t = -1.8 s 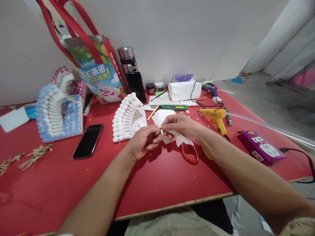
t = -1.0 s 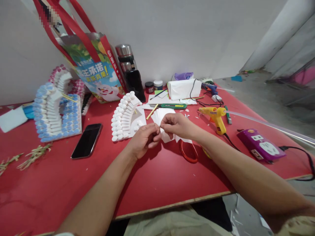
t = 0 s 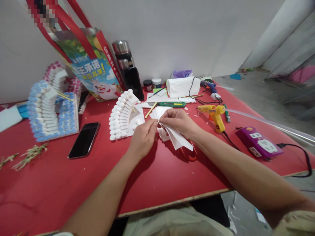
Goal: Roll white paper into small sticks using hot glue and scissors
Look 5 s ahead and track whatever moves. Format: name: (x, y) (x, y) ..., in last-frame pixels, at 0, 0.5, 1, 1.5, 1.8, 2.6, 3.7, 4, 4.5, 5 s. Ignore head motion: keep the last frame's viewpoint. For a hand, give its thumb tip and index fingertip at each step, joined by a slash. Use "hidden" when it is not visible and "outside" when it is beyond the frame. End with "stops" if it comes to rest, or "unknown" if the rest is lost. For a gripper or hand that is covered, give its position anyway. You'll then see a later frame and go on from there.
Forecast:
right hand: (160, 122)/(164, 122) (159, 123)/(162, 125) (161, 126)/(164, 127) (159, 120)/(158, 127) (160, 123)/(159, 123) (158, 126)/(162, 125) (160, 123)/(163, 123) (158, 122)/(163, 127) (161, 126)/(166, 126) (161, 127)/(163, 128)

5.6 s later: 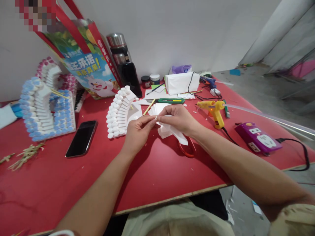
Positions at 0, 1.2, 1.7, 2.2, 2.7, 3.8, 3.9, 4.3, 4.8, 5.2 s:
white tissue paper piece: (173, 132) (172, 126) (162, 123) (166, 126) (164, 123) (166, 124) (165, 124) (167, 130) (167, 129) (168, 124)
left hand: (157, 120)/(160, 119) (156, 121)/(158, 119) (153, 119)/(155, 119) (153, 118)/(154, 118) (156, 121)/(160, 117) (156, 119)/(155, 118) (157, 117)/(154, 113) (155, 117)/(157, 114) (155, 117)/(156, 115) (154, 116)/(154, 114)
right hand: (158, 119)/(161, 121) (158, 121)/(157, 124) (156, 120)/(161, 123) (154, 117)/(160, 120) (159, 117)/(157, 119) (157, 115)/(160, 119) (157, 116)/(159, 119) (155, 113)/(161, 116) (158, 112)/(153, 120) (157, 110)/(157, 119)

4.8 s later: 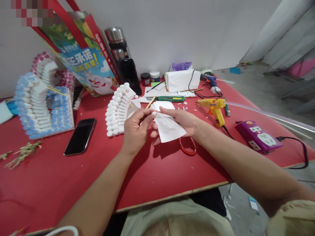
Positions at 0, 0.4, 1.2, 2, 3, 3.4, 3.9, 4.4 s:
white tissue paper piece: (167, 127) (169, 121) (165, 130) (167, 130) (166, 124) (165, 127) (167, 123) (159, 116)
right hand: (159, 110)/(154, 118) (157, 107)/(158, 116) (158, 117)/(164, 122) (158, 117)/(162, 123) (157, 116)/(162, 119) (159, 118)/(163, 121) (159, 109)/(155, 119) (153, 116)/(155, 117)

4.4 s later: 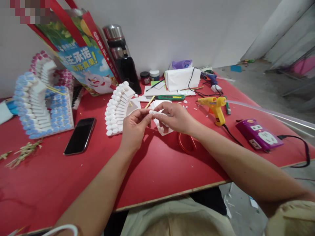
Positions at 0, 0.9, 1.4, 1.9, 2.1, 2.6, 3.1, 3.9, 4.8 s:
white tissue paper piece: (158, 115) (159, 118) (156, 114) (156, 116) (156, 116) (166, 121) (157, 118) (155, 116) (153, 116)
right hand: (152, 115)/(154, 116) (154, 115)/(155, 120) (154, 114)/(158, 125) (157, 117)/(159, 124) (158, 116)/(159, 123) (157, 109)/(157, 121) (152, 116)/(157, 124) (159, 119)/(165, 125) (157, 119)/(164, 127)

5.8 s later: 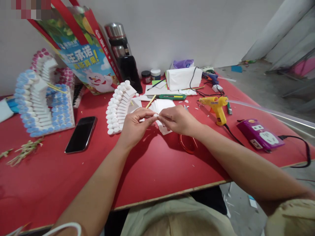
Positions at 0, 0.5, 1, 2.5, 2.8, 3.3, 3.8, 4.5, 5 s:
left hand: (161, 118)/(158, 117) (159, 118)/(156, 120) (157, 117)/(155, 118) (157, 113)/(153, 113) (159, 116)/(154, 115) (162, 118)/(155, 116) (160, 115)/(158, 112) (158, 118)/(157, 114) (160, 117)/(156, 114)
right hand: (159, 118)/(167, 124) (159, 119)/(168, 124) (158, 117)/(166, 123) (155, 114)/(161, 118) (158, 117)/(161, 121) stops

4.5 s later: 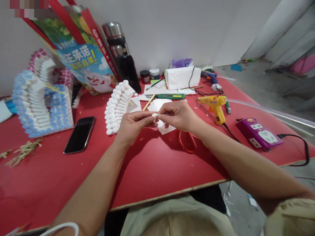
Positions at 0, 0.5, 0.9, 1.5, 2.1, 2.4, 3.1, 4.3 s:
right hand: (155, 117)/(161, 121) (158, 118)/(161, 120) (158, 117)/(159, 121) (157, 118)/(161, 120) (160, 103)/(152, 114) (158, 107)/(153, 115) (156, 117)/(158, 120) (156, 116)/(159, 119)

